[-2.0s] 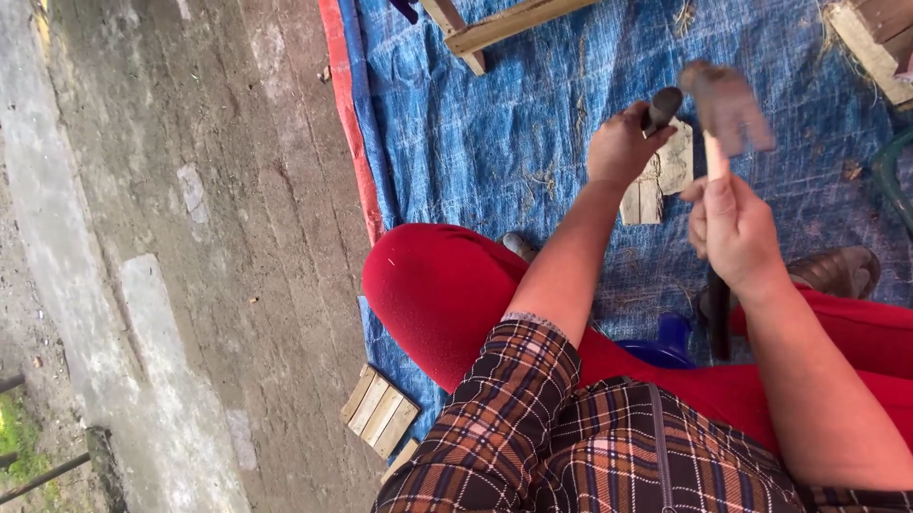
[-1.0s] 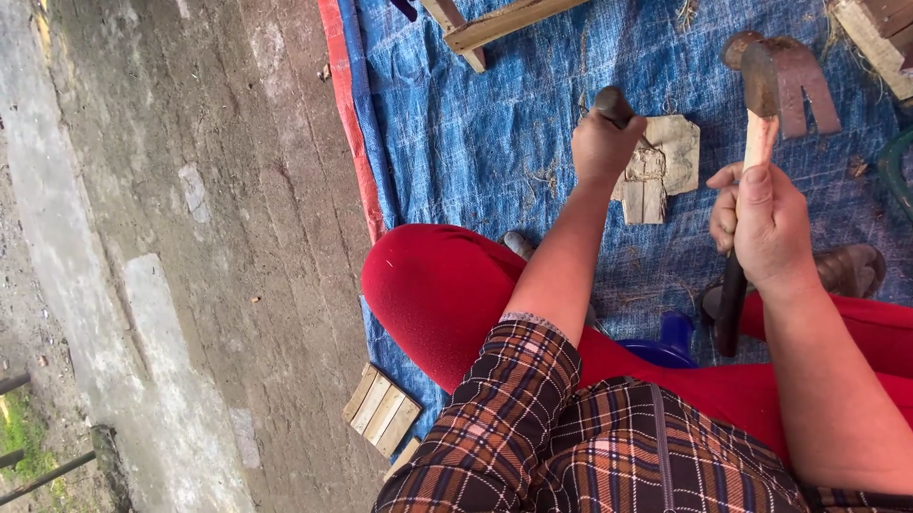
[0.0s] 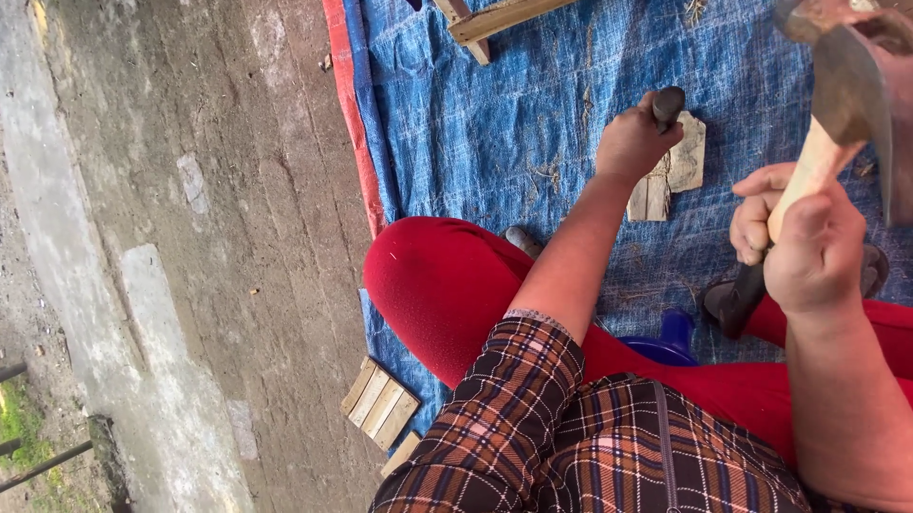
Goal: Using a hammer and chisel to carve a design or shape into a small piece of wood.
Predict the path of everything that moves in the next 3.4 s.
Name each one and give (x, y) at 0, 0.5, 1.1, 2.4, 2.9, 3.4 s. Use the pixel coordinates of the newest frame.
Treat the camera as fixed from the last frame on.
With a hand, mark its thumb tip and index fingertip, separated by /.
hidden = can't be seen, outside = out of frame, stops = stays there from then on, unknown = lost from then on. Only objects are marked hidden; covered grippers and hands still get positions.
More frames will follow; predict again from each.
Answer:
claw hammer with black grip: (813, 174) (771, 172) (722, 183) (792, 189) (730, 192) (740, 181)
dark-handled chisel: (662, 120) (665, 119) (667, 125) (624, 115) (639, 117) (652, 118)
left hand: (675, 128)/(661, 113) (674, 138)/(664, 119) (674, 137)/(663, 119) (644, 121)/(624, 119) (654, 128)/(636, 115) (660, 128)/(645, 109)
right hand: (813, 200)/(746, 189) (736, 203)/(719, 194) (719, 198)/(704, 192) (779, 205)/(726, 179) (714, 196)/(679, 191) (734, 216)/(727, 123)

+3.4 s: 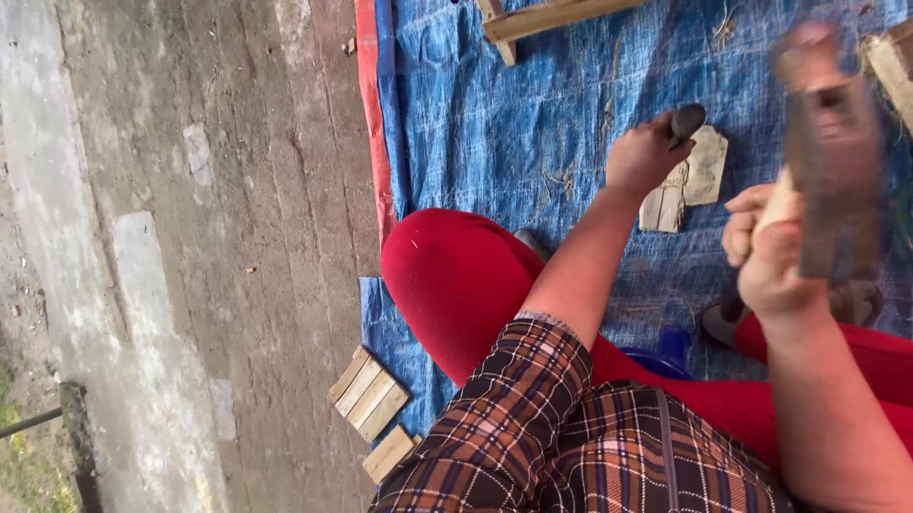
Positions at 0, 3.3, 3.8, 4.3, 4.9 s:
claw hammer with black grip: (787, 200) (722, 297) (722, 297) (722, 297) (784, 238)
dark-handled chisel: (680, 133) (640, 175) (649, 174) (680, 119) (703, 89)
left hand: (688, 143)/(674, 123) (661, 183)/(635, 178) (671, 185)/(643, 176) (706, 127)/(680, 123) (724, 96)/(704, 91)

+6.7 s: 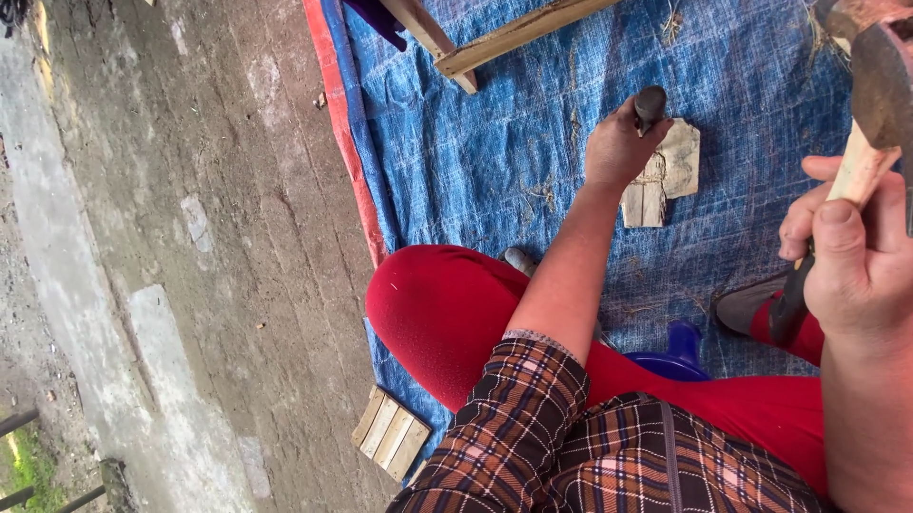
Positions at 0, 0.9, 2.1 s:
claw hammer with black grip: (849, 192) (837, 178) (693, 170)
right hand: (834, 196)/(818, 166) (844, 186)/(811, 149) (700, 176)/(699, 171)

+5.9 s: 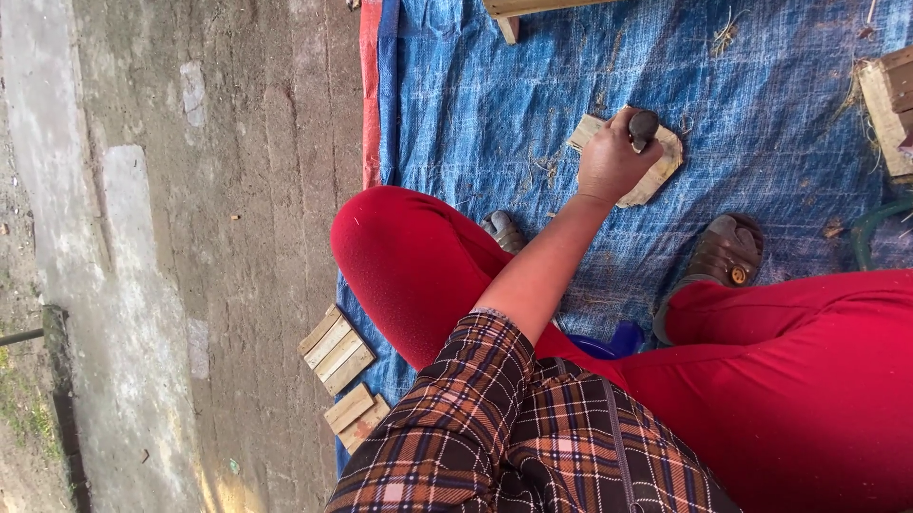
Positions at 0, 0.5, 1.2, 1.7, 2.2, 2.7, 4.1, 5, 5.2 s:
claw hammer with black grip: hidden hidden (845, 314) (809, 275) (787, 256) (780, 237) (736, 246) (665, 272) (664, 273)
dark-handled chisel: (641, 137) (648, 142) (662, 154) (675, 147) (674, 145) (673, 153) (659, 143) (630, 128) (593, 125)
left hand: (658, 147)/(640, 118) (666, 154)/(647, 122) (670, 168)/(665, 137) (678, 169)/(675, 136) (674, 168)/(675, 136) (673, 173)/(676, 143) (667, 163)/(659, 142) (643, 129)/(627, 122) (598, 112)/(586, 119)

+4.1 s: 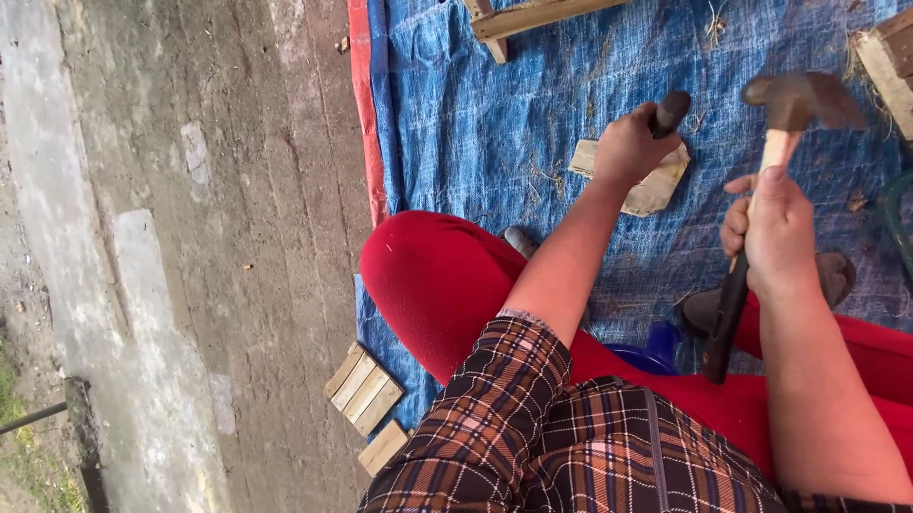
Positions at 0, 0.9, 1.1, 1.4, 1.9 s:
claw hammer with black grip: (759, 207) (687, 249) stops
dark-handled chisel: (662, 123) (632, 112) (595, 114) (602, 118) (611, 123)
left hand: (673, 141)/(662, 122) (644, 112)/(627, 108) (598, 100)/(587, 110) (612, 106)/(591, 118) (636, 115)/(597, 116)
right hand: (779, 166)/(737, 188) (684, 204)/(668, 231) stops

